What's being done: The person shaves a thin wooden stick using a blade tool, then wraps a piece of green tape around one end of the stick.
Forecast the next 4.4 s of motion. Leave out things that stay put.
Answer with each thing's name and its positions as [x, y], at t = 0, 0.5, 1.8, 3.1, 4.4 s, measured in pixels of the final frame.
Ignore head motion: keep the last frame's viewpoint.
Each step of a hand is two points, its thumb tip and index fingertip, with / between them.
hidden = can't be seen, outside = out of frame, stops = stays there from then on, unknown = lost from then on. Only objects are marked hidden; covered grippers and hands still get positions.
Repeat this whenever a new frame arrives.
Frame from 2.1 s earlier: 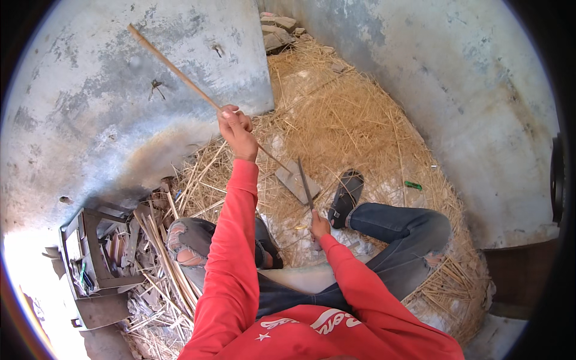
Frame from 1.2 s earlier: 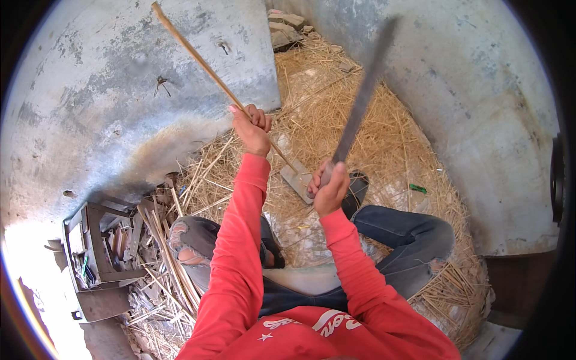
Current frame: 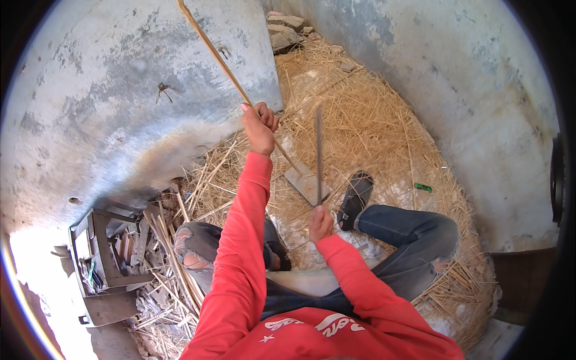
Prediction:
thin wooden stick: [246, 97] [247, 96] [255, 97] [258, 91] [246, 97]
long dark metal blade: [319, 164] [328, 163] [319, 177] [332, 176] [315, 192]
left hand: [237, 102]/[259, 122] [242, 105]/[264, 125] [247, 103]/[270, 123] [249, 95]/[270, 118] [240, 101]/[262, 122]
right hand: [319, 204]/[315, 212] [323, 203]/[315, 213] [323, 204]/[320, 217] [325, 208]/[318, 217] [318, 217]/[315, 228]

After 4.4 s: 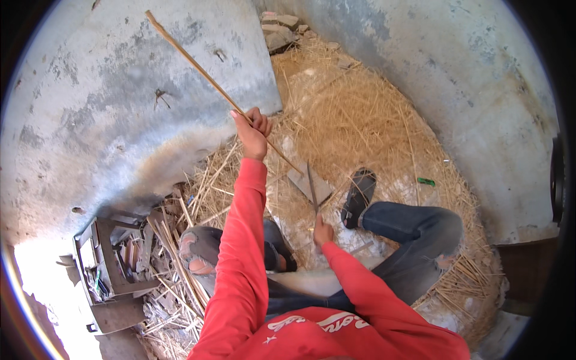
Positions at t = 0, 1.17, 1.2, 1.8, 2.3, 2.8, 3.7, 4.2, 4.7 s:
thin wooden stick: [234, 104] [224, 114] [222, 115] [227, 117] [206, 137] [213, 143] [242, 107] [235, 116] [237, 113]
long dark metal blade: [313, 193] [319, 171] [314, 175] [314, 195] [389, 151] [422, 169] [401, 126] [333, 131] [334, 129]
left hand: [228, 109]/[253, 127] [218, 122]/[244, 137] [219, 122]/[245, 136] [223, 123]/[249, 136] [196, 137]/[223, 147] [205, 134]/[230, 152] [248, 119]/[267, 127] [240, 122]/[257, 138] [243, 117]/[257, 134]
right hand: [318, 217]/[316, 229] [316, 211]/[313, 221] [316, 213]/[314, 221] [320, 218]/[319, 234] [385, 155]/[385, 159] [436, 191]/[444, 194] [395, 175]/[391, 180] [339, 178]/[331, 197] [339, 184]/[331, 202]

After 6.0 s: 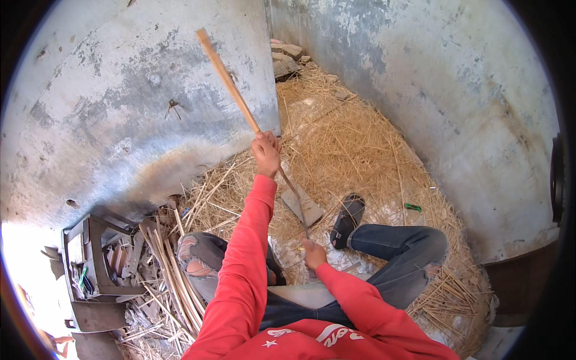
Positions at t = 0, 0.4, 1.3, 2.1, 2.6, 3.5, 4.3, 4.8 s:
thin wooden stick: [254, 124] [242, 128] [247, 137] [244, 133] [251, 137] [222, 153] [271, 200] [295, 131]
long dark metal blade: [302, 219] [300, 215] [305, 221] [434, 182] [367, 239] stops
green utility knife: [412, 207] [412, 207] [412, 207] [412, 207] [412, 207] hidden [338, 206] [315, 156]
left hand: [257, 131]/[268, 149] [244, 134]/[257, 150] [253, 139]/[263, 156] [253, 137]/[264, 148] [259, 140]/[268, 153] [227, 153]/[244, 160] [227, 237]/[233, 193] [279, 280]/[271, 251]
right hand: [304, 241]/[309, 244] [303, 238]/[306, 248] [305, 239]/[306, 252] [430, 211]/[433, 213] [406, 231]/[407, 230] [431, 207]/[435, 204] [308, 160]/[304, 173] [293, 122]/[289, 138]

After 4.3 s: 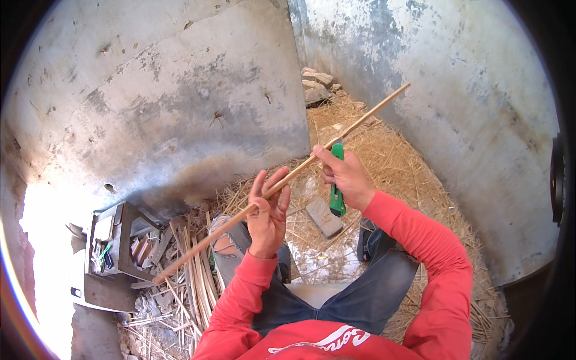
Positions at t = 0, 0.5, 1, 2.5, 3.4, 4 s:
thin wooden stick: [290, 176] [314, 133] [314, 156] [287, 165] [296, 171] [280, 173]
green utility knife: [337, 178] [325, 148] [336, 141] [295, 164] [344, 119] [398, 263]
left hand: [253, 197]/[262, 170] [288, 241]/[285, 215] [294, 189]/[304, 184] [285, 178]/[291, 171] [278, 198]/[292, 193] [275, 186]/[282, 178]
right hand: [319, 149]/[317, 161] [312, 126]/[309, 139] [327, 122]/[323, 135] [293, 170]/[305, 170] [343, 123]/[346, 129] [392, 270]/[399, 269]

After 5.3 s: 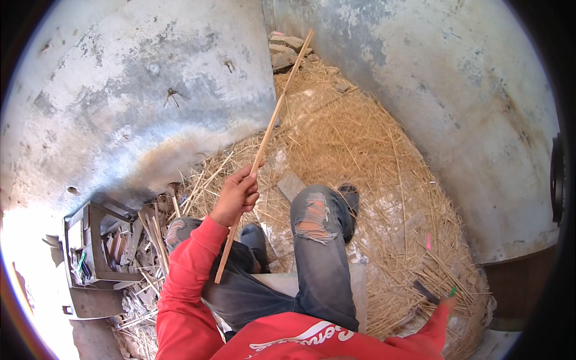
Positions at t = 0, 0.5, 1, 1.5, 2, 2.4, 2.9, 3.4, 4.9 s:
thin wooden stick: [260, 155] [284, 148] [258, 160] [250, 154] [247, 156] [256, 156] [262, 152] [260, 163] [270, 153]
green utility knife: [453, 292] [414, 154] [296, 100] [319, 93] [275, 138] [274, 141] [284, 132] [287, 132] [303, 116]
left hand: [255, 176]/[263, 164] [259, 194]/[271, 179] [247, 195]/[252, 173] [247, 163]/[258, 151] [248, 159]/[256, 145] [255, 165]/[263, 148] [261, 164]/[270, 151] [263, 172]/[267, 156] [266, 169]/[277, 154]
right hand: [446, 298]/[453, 294] [400, 143]/[398, 144] [273, 108]/[279, 119] [309, 91]/[323, 100] [265, 141]/[282, 145] [258, 146]/[269, 151] [274, 134]/[290, 143] [279, 135]/[295, 140] [291, 123]/[300, 121]

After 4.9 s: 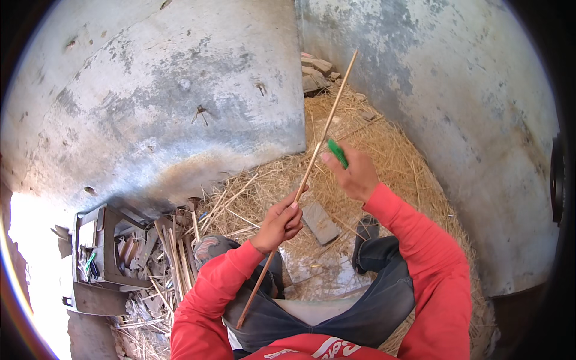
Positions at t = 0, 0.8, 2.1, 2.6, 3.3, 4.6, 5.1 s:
thin wooden stick: [301, 187] [298, 195] [297, 206] [313, 209] [294, 208] [305, 204] [301, 204]
green utility knife: [337, 153] [337, 151] [335, 164] [375, 128] [328, 166] [351, 158] [363, 138]
left hand: [297, 204]/[307, 188] [298, 205]/[310, 191] [292, 217]/[306, 207] [305, 226]/[314, 212] [296, 217]/[302, 202] [300, 222]/[310, 207] [300, 218]/[302, 201]
right hand: [326, 159]/[334, 156] [330, 156]/[341, 158] [328, 165]/[330, 156] [355, 129]/[355, 137] [321, 167]/[326, 168] [331, 166]/[341, 156] [345, 139]/[349, 145]

